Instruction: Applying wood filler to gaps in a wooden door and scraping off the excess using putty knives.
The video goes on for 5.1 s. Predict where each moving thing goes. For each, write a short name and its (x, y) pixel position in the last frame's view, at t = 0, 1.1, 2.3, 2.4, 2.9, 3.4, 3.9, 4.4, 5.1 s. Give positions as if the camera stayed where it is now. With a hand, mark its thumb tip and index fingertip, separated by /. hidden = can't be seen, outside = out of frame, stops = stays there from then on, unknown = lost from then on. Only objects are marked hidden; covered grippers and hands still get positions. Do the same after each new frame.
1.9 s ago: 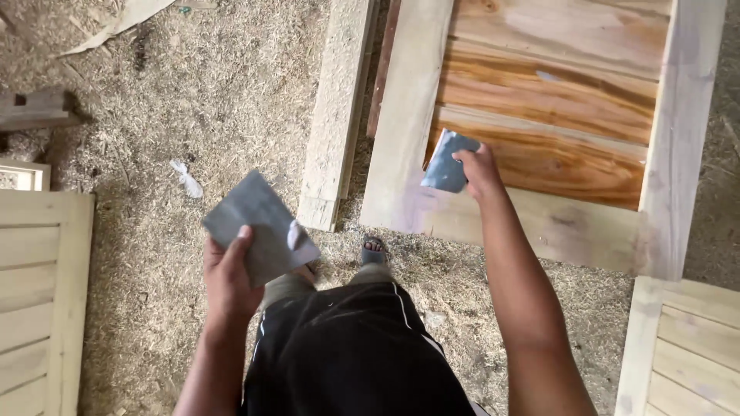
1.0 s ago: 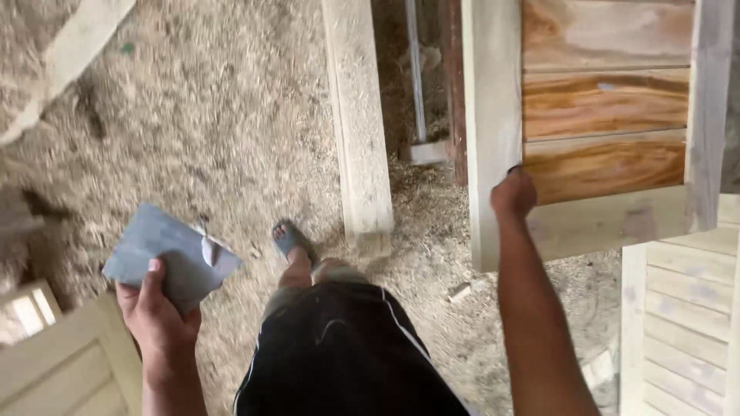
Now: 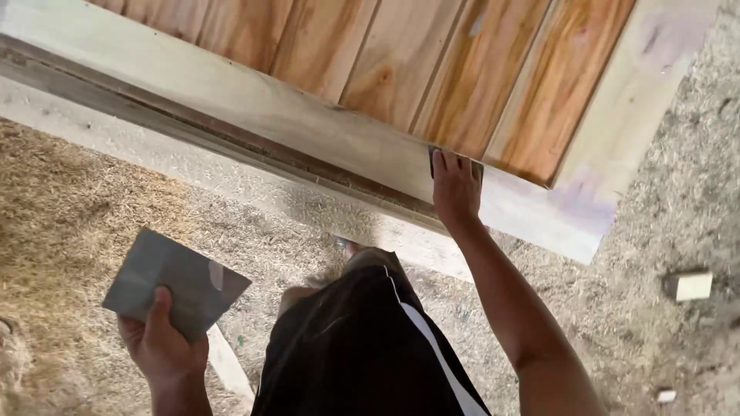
large square metal scraper: (173, 283) (165, 139) outside (1, 118) outside outside outside outside outside
small dark putty scraper: (453, 164) (273, 142) (373, 144) (370, 153) (307, 115) (333, 115) (226, 83) (263, 80) (150, 47)
left hand: (162, 295)/(143, 283) (153, 129)/(162, 114) outside outside outside outside outside outside outside
right hand: (440, 176)/(439, 157) (285, 158)/(267, 140) (363, 148)/(358, 126) (364, 152)/(358, 128) (299, 123)/(295, 100) (320, 125)/(326, 113) (212, 92)/(210, 71) (250, 95)/(259, 84) (151, 74)/(145, 43)

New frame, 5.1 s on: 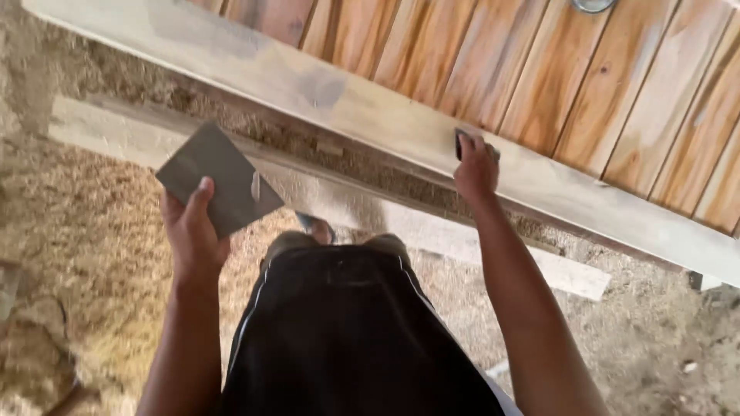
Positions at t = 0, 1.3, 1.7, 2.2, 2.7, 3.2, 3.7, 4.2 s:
large square metal scraper: (219, 180) (228, 158) (278, 166) (318, 128) (476, 197) (598, 253) (501, 149) (408, 260)
small dark putty scraper: (474, 147) (364, 112) (324, 146) (404, 197) (527, 243) (673, 277) (609, 224) (575, 88)
left hand: (209, 191)/(198, 170) (215, 154)/(211, 139) (269, 157)/(273, 139) (312, 121)/(314, 104) (470, 182)/(475, 165) (601, 248)/(601, 231) (502, 152)/(498, 134) (402, 255)/(402, 249)
right hand: (467, 168)/(468, 143) (370, 124)/(371, 112) (346, 171)/(301, 159) (407, 233)/(385, 213) (514, 266)/(517, 247) (671, 306)/(665, 281) (624, 241)/(603, 217) (590, 89)/(572, 81)

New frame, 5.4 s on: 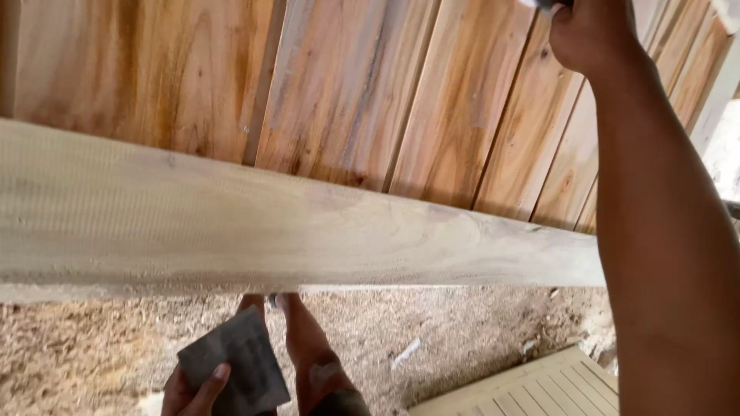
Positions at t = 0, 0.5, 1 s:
large square metal scraper: (234, 365) (290, 342) (264, 345)
small dark putty scraper: (546, 3) (494, 147) (591, 111)
left hand: (225, 360)/(220, 336) (280, 342)/(280, 319) (255, 351)/(248, 328)
right hand: (569, 6)/outside (515, 165)/(485, 135) (602, 132)/(563, 122)

